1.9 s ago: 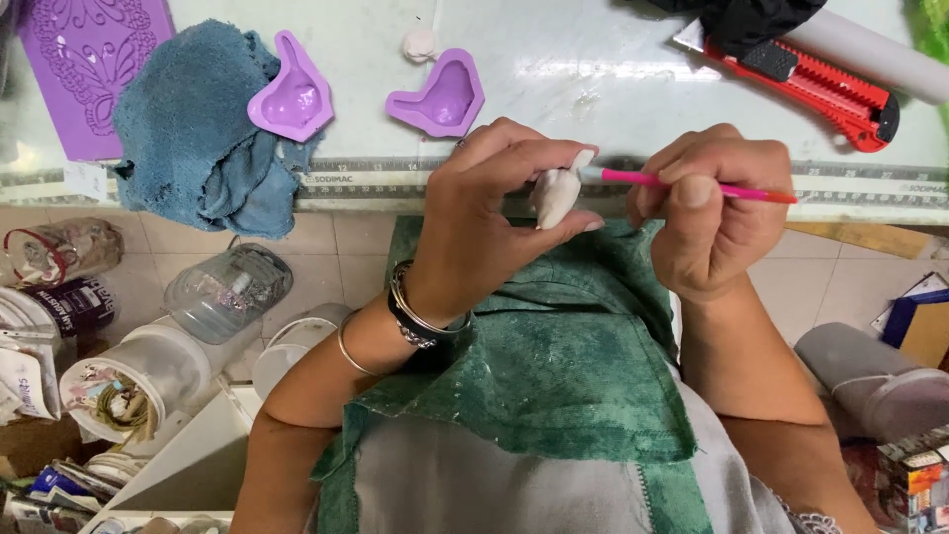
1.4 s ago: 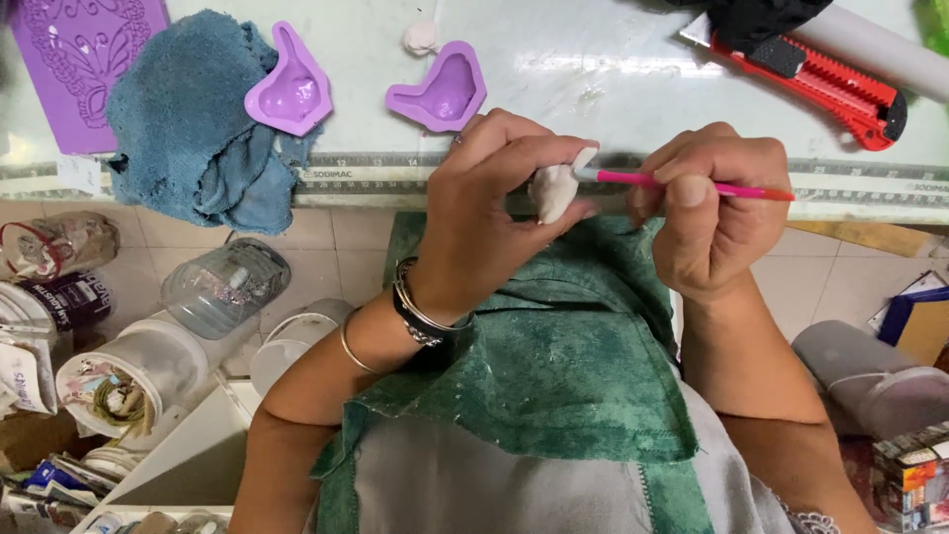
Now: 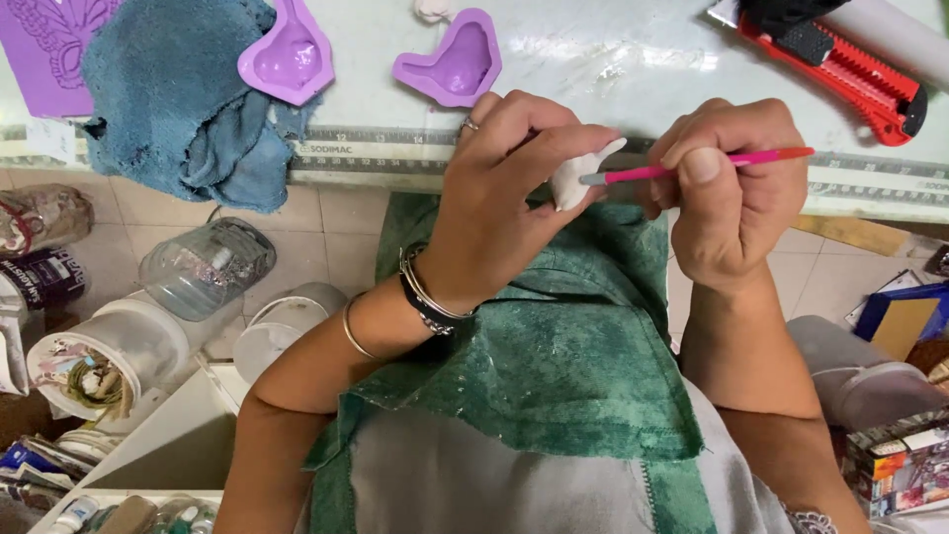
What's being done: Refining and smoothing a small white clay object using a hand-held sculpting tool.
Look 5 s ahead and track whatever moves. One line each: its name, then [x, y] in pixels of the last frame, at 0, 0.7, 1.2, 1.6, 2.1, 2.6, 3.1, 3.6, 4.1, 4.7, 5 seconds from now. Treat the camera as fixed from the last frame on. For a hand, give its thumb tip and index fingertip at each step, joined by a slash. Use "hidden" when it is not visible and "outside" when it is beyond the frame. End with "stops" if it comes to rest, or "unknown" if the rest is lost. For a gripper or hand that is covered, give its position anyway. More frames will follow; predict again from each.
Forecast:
white clay bird figure: [574, 177] [575, 175] [577, 175] [580, 177] [579, 171] [577, 176] [577, 174] [574, 171] [575, 173] [585, 129] [586, 142]
pink sculpting tool: [697, 165] [709, 159] [696, 167] [685, 187] [699, 194] [682, 198] [694, 199] [746, 193] [722, 227] [712, 140] [746, 156]
left hand: [604, 169]/[611, 134] [619, 182]/[611, 129] [611, 175]/[612, 128] [608, 176]/[614, 129] [604, 172]/[609, 118] [600, 166]/[611, 122] [603, 171]/[610, 119] [631, 193]/[613, 125] [645, 209]/[564, 138] [588, 173]/[596, 98] [595, 181]/[602, 113]
right hand: [701, 145]/[670, 160] [721, 139]/[697, 148] [714, 157]/[676, 163] [703, 196]/[677, 182] [731, 197]/[698, 185] [702, 197]/[664, 198] [716, 201]/[676, 196] [786, 208]/[758, 191] [726, 234]/[725, 222] [711, 139]/[690, 132] [742, 154]/[730, 143]

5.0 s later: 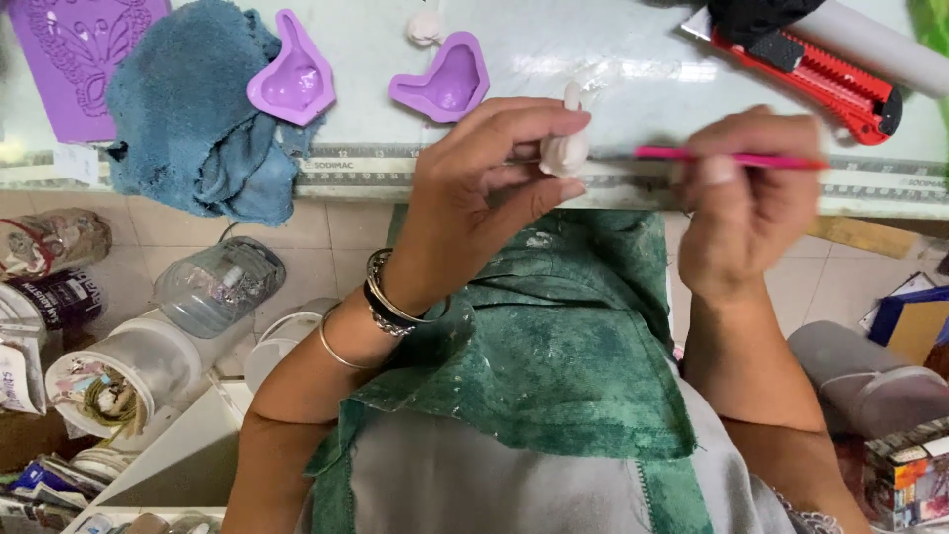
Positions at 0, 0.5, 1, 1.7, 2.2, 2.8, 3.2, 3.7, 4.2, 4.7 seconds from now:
white clay bird figure: [565, 150] [572, 156] [576, 155] [576, 156] [578, 156] [583, 152] [587, 141] [579, 138] [579, 145] [561, 130]
pink sculpting tool: [718, 159] [706, 183] [701, 184] [685, 199] [676, 204] [689, 213] [631, 226] [611, 228] [606, 239] [725, 196]
left hand: [576, 186]/[578, 122] [582, 185]/[594, 138] [587, 194]/[589, 130] [585, 191]/[589, 133] [587, 191]/[590, 132] [585, 187]/[587, 130] [582, 180]/[584, 120] [569, 177]/[577, 126] [563, 178]/[574, 135] [554, 166]/[560, 107]
right hand: [713, 156]/[703, 147] [708, 175]/[688, 173] [703, 184]/[708, 176] [685, 195]/[667, 198] [680, 199]/[659, 206] [684, 209]/[678, 210] [637, 223]/[624, 232] [611, 220]/[612, 217] [608, 235]/[603, 236] [731, 190]/[698, 188]

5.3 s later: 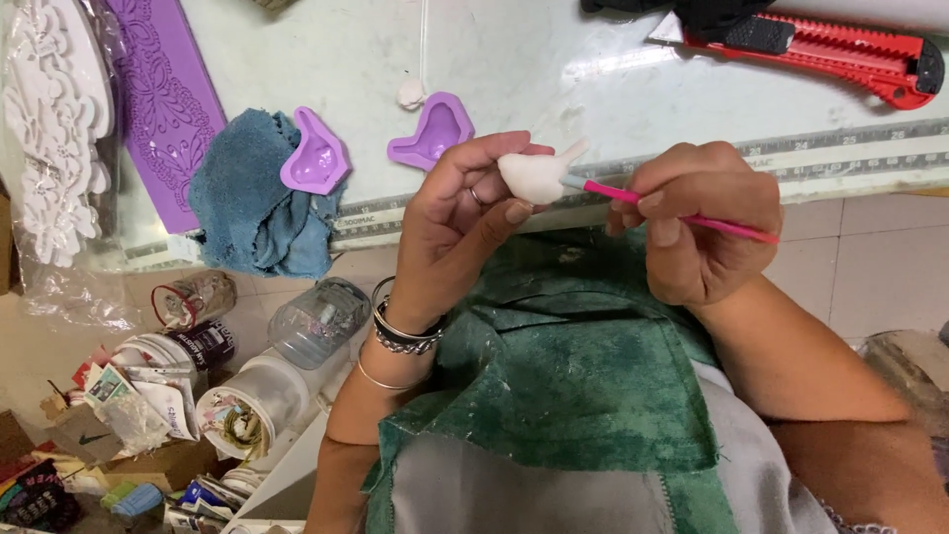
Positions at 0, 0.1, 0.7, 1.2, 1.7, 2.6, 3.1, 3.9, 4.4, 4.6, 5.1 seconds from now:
pink sculpting tool: [670, 209] [670, 208] [678, 200] [670, 209] [676, 208] [647, 219] [645, 225] [647, 229] [638, 236] [631, 241] [655, 163]
left hand: [522, 205]/[522, 145] [523, 206]/[524, 144] [527, 209]/[531, 153] [530, 213]/[533, 157] [537, 209]/[539, 160] [506, 193]/[519, 156] [508, 190]/[520, 158] [512, 191]/[524, 160] [511, 189]/[519, 159] [510, 188]/[517, 159] [516, 199]/[511, 159]
right hand: [664, 206]/[646, 214] [661, 202]/[644, 212] [670, 191]/[651, 198] [661, 209]/[647, 218] [664, 207]/[649, 208] [640, 221]/[625, 214] [638, 226]/[624, 223] [637, 228]/[630, 227] [630, 237]/[633, 235] [629, 240]/[629, 241] [633, 159]/[634, 162]

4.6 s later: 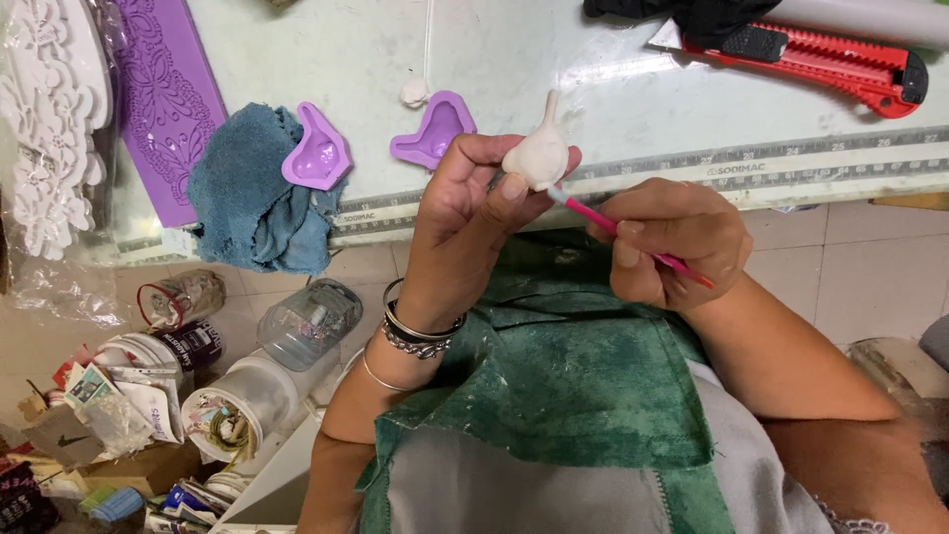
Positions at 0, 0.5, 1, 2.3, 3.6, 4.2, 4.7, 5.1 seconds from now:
pink sculpting tool: [630, 237] [654, 161] [663, 199] [650, 220] [676, 205] [695, 198] [628, 213] [671, 196]
left hand: [515, 182]/[521, 155] [521, 193]/[516, 154] [520, 190]/[518, 159] [520, 189]/[517, 168] [543, 194]/[533, 125] [538, 194]/[532, 128] stops
right hand: [628, 236]/[628, 238] [633, 157]/[634, 160] [656, 198]/[637, 189] [646, 228]/[645, 213] [663, 207]/[650, 207] [682, 195]/[662, 207] [623, 208]/[620, 209] [667, 194]/[660, 191]

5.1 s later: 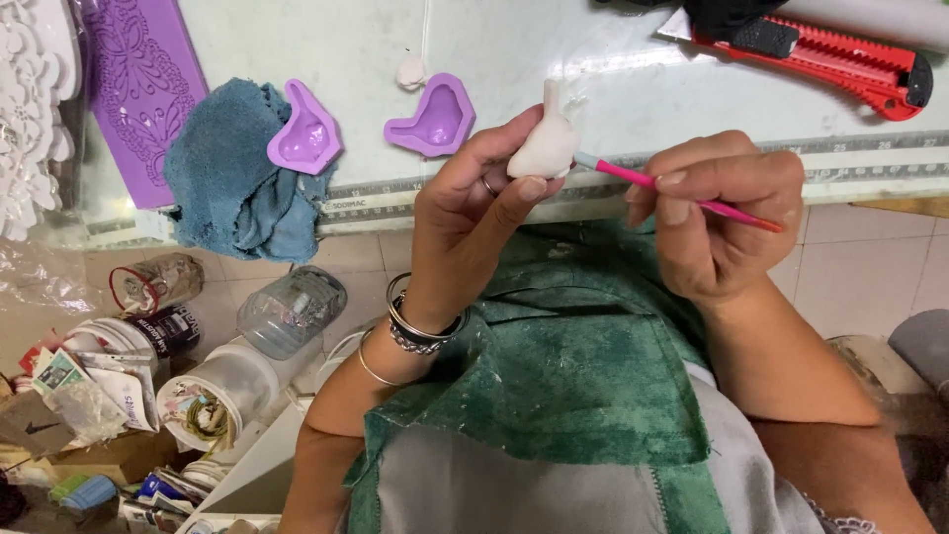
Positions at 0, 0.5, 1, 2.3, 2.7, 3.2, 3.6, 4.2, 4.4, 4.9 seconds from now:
white clay bird figure: [546, 147] [550, 147] [555, 153] [534, 160] stops
pink sculpting tool: [678, 193] [674, 202] [674, 196] [701, 182] [665, 205] [664, 198] [665, 199] [670, 187] [662, 183] [662, 169]
left hand: [539, 188]/[533, 121] [544, 190]/[536, 122] [553, 198]/[539, 130] [522, 191]/[535, 121] [515, 191]/[541, 124] [512, 191]/[540, 123] [519, 196]/[543, 127] [511, 192]/[541, 122] [516, 192]/[540, 122] [522, 192]/[544, 119]
right hand: [674, 190]/[667, 187] [667, 198]/[657, 199] [676, 188]/[660, 189] [671, 182]/[678, 177] [631, 204]/[622, 205] [633, 197]/[625, 190] [637, 189]/[622, 188] [640, 178]/[618, 181] [634, 176]/[629, 172] [633, 162]/[641, 160]

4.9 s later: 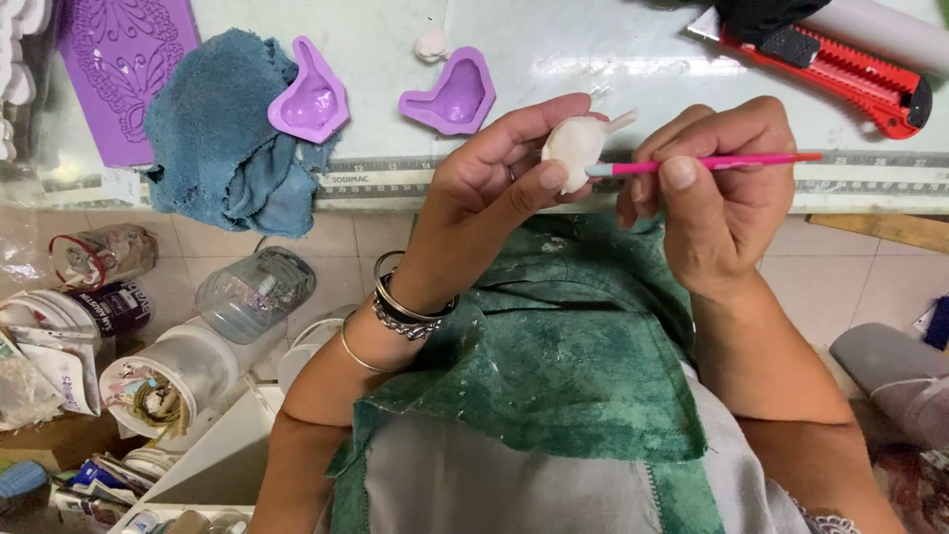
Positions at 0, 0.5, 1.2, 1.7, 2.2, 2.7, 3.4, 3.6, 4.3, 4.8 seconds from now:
pink sculpting tool: [703, 163] [703, 158] [704, 186] [712, 206] [692, 211] [692, 219] [672, 223] [665, 225] [666, 223] [641, 199]
left hand: [560, 176]/[581, 104] [563, 174]/[583, 104] [560, 160]/[584, 100] [560, 160]/[573, 102] [569, 168]/[570, 102] [572, 170]/[568, 100] [553, 157]/[575, 127] [552, 158]/[566, 136] [557, 163]/[557, 131] [561, 171]/[565, 108]
right hand: [677, 154]/[679, 153] [676, 151]/[679, 149] [677, 177]/[661, 179] [682, 193]/[663, 205] [662, 197]/[655, 205] [660, 198]/[647, 211] [655, 214]/[651, 197] [644, 212]/[642, 198] [648, 210]/[655, 208] [608, 191]/[616, 190]

